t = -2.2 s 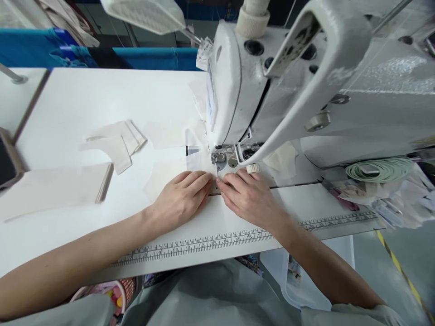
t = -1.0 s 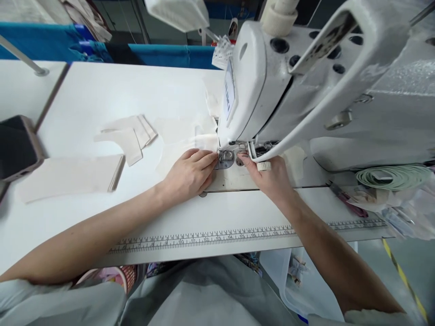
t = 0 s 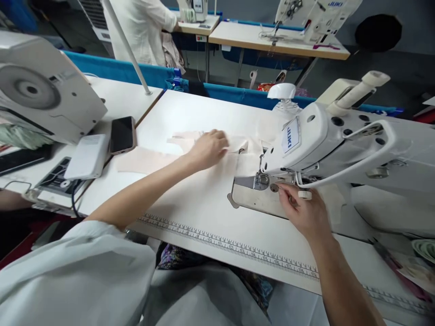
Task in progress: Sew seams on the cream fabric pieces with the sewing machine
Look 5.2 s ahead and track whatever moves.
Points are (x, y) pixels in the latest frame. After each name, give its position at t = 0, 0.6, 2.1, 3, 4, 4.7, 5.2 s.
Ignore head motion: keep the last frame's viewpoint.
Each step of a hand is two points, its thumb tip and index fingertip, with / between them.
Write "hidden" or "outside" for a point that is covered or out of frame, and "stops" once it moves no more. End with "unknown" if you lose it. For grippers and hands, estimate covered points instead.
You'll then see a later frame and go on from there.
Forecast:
small curved cream fabric piece: (190, 140) (187, 148) (249, 198) (249, 200) (254, 203) stops
long cream fabric piece: (145, 161) (145, 161) (186, 197) (194, 201) (226, 204) (225, 197) (224, 196)
left hand: (226, 149)/(228, 147) (190, 157)/(187, 163) (202, 190)/(205, 188) (205, 207)/(207, 204) (249, 191)/(246, 195) (253, 185)/(248, 188) (254, 185)/(247, 188)
right hand: (281, 191)/(276, 189) (278, 193)/(272, 187) (260, 203)/(254, 192) (267, 204)/(256, 193) (257, 224)/(244, 222) (260, 214)/(251, 216) (260, 213)/(251, 218)

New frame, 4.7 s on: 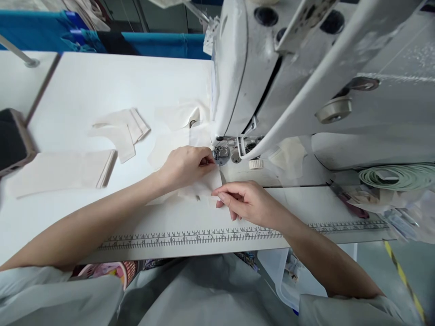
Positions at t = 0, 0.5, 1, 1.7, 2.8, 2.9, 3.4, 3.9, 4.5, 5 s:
long cream fabric piece: (190, 182) (190, 181) (192, 183) (185, 179) (179, 180) (180, 180) (181, 179) (178, 171) (180, 176) (180, 176)
left hand: (211, 163)/(207, 168) (211, 163)/(206, 168) (214, 162)/(206, 167) (185, 167)/(185, 160) (148, 169)/(157, 158) (146, 170)/(154, 154) (192, 209)/(206, 200) (195, 212)/(212, 201) (241, 233)/(265, 225) (238, 228)/(264, 221)
right hand: (219, 196)/(212, 200) (219, 196)/(212, 202) (227, 178)/(221, 172) (221, 180)/(217, 172) (222, 181)/(216, 173) (223, 180)/(216, 173) (228, 182)/(216, 173) (227, 184)/(216, 172) (303, 186)/(300, 188) (303, 187)/(299, 190)

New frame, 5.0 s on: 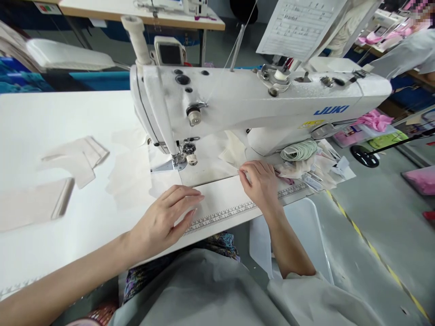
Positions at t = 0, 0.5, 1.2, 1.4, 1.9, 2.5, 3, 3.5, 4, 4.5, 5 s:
long cream fabric piece: (141, 186) (141, 186) (141, 186) (141, 186) (141, 186) (141, 186) (144, 185) (141, 186) (140, 182) (140, 176) (140, 174)
small sheer cream fabric piece: (262, 174) (194, 203) (165, 192) (166, 189) (169, 188) (169, 187) (171, 188) (171, 187) (170, 183) (170, 178) (170, 177)
left hand: (193, 210)/(208, 198) (185, 211)/(190, 188) (163, 173)/(164, 177) (165, 170)/(166, 174) (165, 170)/(167, 173) (167, 171)/(167, 173) (167, 171)/(167, 173) (170, 195)/(174, 182) (173, 194)/(174, 178) (172, 188)/(173, 172) (171, 187)/(175, 172)
right hand: (241, 171)/(240, 174) (201, 195)/(203, 202) (178, 197)/(174, 199) (178, 196)/(176, 198) (180, 195)/(179, 199) (181, 191)/(180, 194) (184, 191)/(180, 180) (183, 189)/(179, 178) (182, 185)/(178, 176) (181, 179)/(177, 170) (180, 179)/(178, 170)

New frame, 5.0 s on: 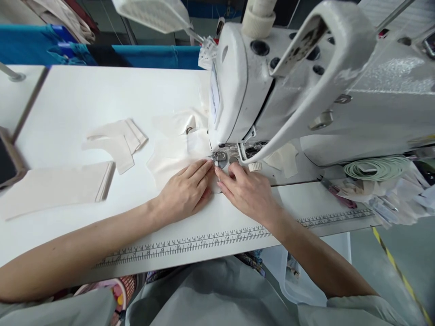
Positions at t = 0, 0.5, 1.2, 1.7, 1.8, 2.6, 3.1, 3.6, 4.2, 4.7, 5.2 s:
long cream fabric piece: (179, 168) (179, 166) (179, 163) stops
left hand: (211, 189)/(215, 171) (210, 187)/(215, 170) (208, 186)/(217, 170) (211, 196)/(215, 188) (209, 194)/(214, 191) (207, 188)/(213, 187) (209, 189)/(213, 188) (212, 190)/(215, 189) (211, 186)/(214, 186) (213, 186)/(215, 182) (213, 187)/(217, 186)
right hand: (221, 181)/(217, 168) (220, 179)/(216, 168) (240, 153)/(244, 162) (228, 188)/(225, 184) (228, 188)/(225, 185) (233, 194)/(228, 193) (231, 201)/(224, 197) (233, 197)/(227, 195) (229, 196)/(223, 187) (226, 196)/(223, 190) (226, 196)/(224, 195)

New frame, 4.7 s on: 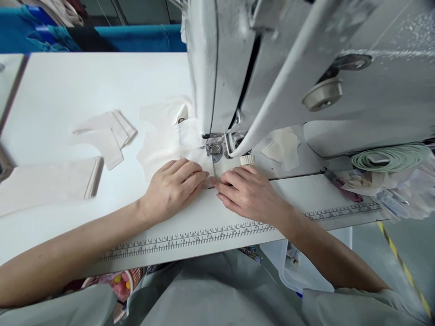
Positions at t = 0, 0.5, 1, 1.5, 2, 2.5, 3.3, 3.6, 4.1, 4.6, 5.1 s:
small curved cream fabric piece: (201, 163) (201, 163) (198, 162) (197, 162) (197, 160) (196, 157) (190, 143) stops
long cream fabric piece: (171, 153) (171, 154) (171, 154) (171, 153) (171, 153) (170, 151) (166, 139) stops
small sheer cream fabric piece: (205, 165) (205, 165) (202, 164) (201, 163) (201, 161) (199, 158) (192, 143) (193, 143) (195, 144) stops
left hand: (205, 181)/(208, 177) (206, 183)/(210, 181) (205, 182)/(208, 182) (205, 182)/(209, 181) (206, 184)/(210, 181) (206, 184)/(210, 178) (205, 165)/(206, 164) (203, 166)/(207, 167) (205, 168)/(208, 168) (205, 171)/(208, 169) (204, 182)/(211, 171)
right hand: (220, 191)/(217, 185) (220, 191)/(218, 190) (221, 191)/(216, 189) (220, 191)/(215, 188) (220, 192)/(212, 185) (219, 190)/(211, 184) (218, 174)/(211, 170) (223, 177)/(214, 172) (224, 180)/(215, 174) (222, 179)/(215, 173) (220, 179)/(211, 169)

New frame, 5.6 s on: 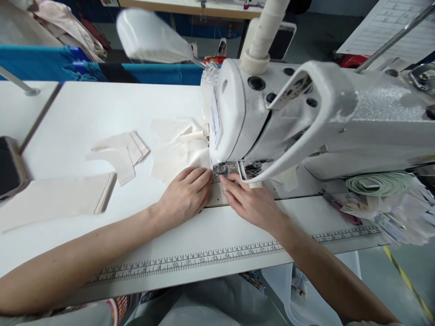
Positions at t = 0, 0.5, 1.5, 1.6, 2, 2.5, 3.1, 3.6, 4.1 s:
small curved cream fabric piece: (201, 159) (200, 155) (194, 149) stops
long cream fabric piece: (179, 156) (182, 154) (178, 145) stops
small sheer cream fabric piece: (203, 160) (202, 156) (196, 151) stops
small curved cream fabric piece: (118, 158) (118, 158) (111, 160) (110, 161) (109, 163) (116, 169) (168, 234) (205, 205) (212, 200)
long cream fabric piece: (59, 198) (59, 198) (59, 198) (59, 198) (59, 198) (59, 198) (59, 198) (59, 198) (151, 220)
left hand: (210, 188)/(212, 183) (210, 185)/(215, 175) (121, 180)/(118, 182) (120, 179)/(119, 186) (116, 178)/(119, 184) (127, 181)/(130, 188) (162, 208)/(164, 214) (205, 201)/(205, 197) (136, 230)/(142, 230)
right hand: (227, 190)/(221, 178) (239, 171)/(241, 178) (233, 188)/(226, 180) (232, 189)/(225, 181) (233, 189)/(225, 183) (233, 190)/(224, 182) (229, 200)/(219, 196) (219, 208)/(214, 193) (223, 203)/(216, 190)

